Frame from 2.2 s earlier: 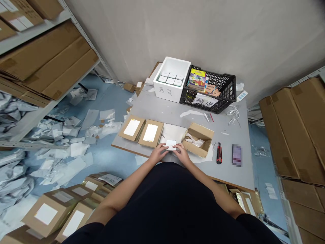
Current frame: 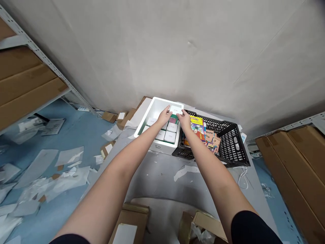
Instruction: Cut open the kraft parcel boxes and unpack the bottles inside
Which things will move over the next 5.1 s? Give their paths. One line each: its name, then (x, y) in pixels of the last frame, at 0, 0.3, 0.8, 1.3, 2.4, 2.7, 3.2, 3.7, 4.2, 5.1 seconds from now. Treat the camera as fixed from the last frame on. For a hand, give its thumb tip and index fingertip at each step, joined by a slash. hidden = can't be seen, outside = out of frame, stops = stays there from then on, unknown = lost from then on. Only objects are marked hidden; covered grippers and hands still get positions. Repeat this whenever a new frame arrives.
small white product box: (175, 110) (172, 125) (174, 120) stops
open kraft box with packing paper: (203, 230) (203, 230) (203, 230) (202, 241) outside outside outside outside outside hidden
left hand: (172, 112)/(169, 106) (172, 120)/(173, 119) (174, 127)/(175, 124) outside/(191, 229) outside outside unknown
right hand: (177, 113)/(179, 108) (176, 121)/(174, 121) (225, 172)/(222, 165) outside unknown

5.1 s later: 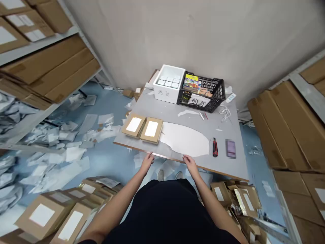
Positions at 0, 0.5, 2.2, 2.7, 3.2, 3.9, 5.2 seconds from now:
taped kraft parcel with white label: (152, 130) (152, 130) (191, 135) (191, 134) (190, 145) (191, 141) (191, 139)
left hand: (154, 155)/(153, 152) (147, 138)/(144, 137) (184, 124)/(184, 126) (184, 126)/(183, 127) (184, 135)/(182, 135) (185, 133)/(184, 132) (189, 144)/(189, 137)
right hand: (184, 157)/(183, 156) (158, 118)/(158, 116) (208, 130)/(204, 130) (209, 131)/(204, 131) (206, 138)/(203, 138) (207, 136)/(204, 135) (215, 148)/(216, 147)

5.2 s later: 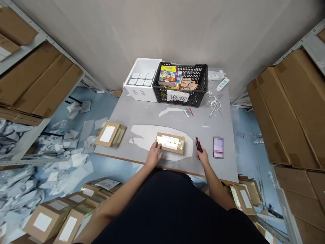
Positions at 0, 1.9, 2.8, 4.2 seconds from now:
red and black utility knife: (199, 146) (164, 142) (179, 145) (193, 151)
left hand: (162, 152)/(161, 144) (161, 156)/(165, 149) (163, 155)/(165, 148) (163, 151)/(167, 140)
right hand: (197, 151)/(199, 149) (170, 145)/(164, 140) (186, 147)/(176, 145) (194, 158)/(195, 150)

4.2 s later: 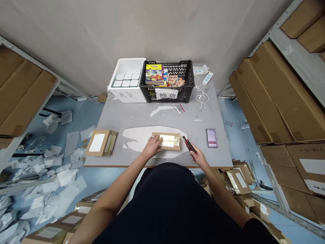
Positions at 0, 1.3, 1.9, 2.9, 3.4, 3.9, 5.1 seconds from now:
red and black utility knife: (189, 145) (188, 148) (185, 153) (184, 139) (182, 135) (185, 136) (189, 148)
left hand: (160, 150)/(163, 139) (163, 150)/(166, 135) (163, 150)/(167, 135) (167, 146)/(163, 134) (160, 140)/(158, 132) (159, 147)/(153, 137) (165, 153)/(168, 137)
right hand: (191, 151)/(191, 144) (190, 155)/(188, 144) (185, 161)/(186, 151) (182, 142)/(183, 141) (178, 138)/(180, 137) (182, 138)/(184, 138) (189, 154)/(188, 144)

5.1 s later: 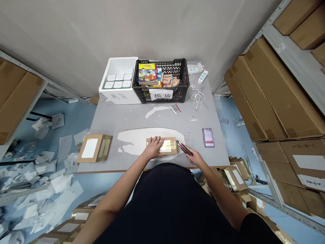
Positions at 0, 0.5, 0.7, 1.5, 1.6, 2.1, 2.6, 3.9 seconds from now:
red and black utility knife: (185, 150) (185, 152) (184, 152) (185, 157) (185, 157) (184, 160) (189, 161) (186, 146)
right hand: (186, 157)/(185, 146) (185, 159)/(184, 148) (185, 160)/(185, 149) (186, 164)/(185, 153) (186, 164)/(185, 153) (185, 168)/(183, 157) (190, 168)/(190, 158) (186, 148)/(188, 144)

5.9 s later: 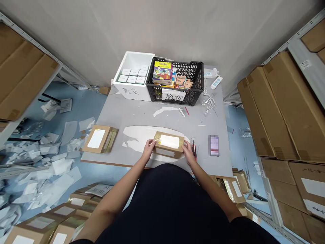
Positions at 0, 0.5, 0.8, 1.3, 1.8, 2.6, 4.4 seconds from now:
red and black utility knife: (194, 148) (194, 148) (194, 149) (192, 147) (165, 149) (163, 148) (182, 151)
left hand: (154, 143)/(154, 142) (155, 150)/(152, 145) (160, 156)/(163, 153) (162, 161)/(167, 155) stops
right hand: (183, 145)/(184, 141) (186, 150)/(187, 145) (192, 156)/(196, 151) (191, 153)/(192, 149) (171, 154)/(163, 147) (168, 152)/(161, 147) (192, 153)/(180, 150)

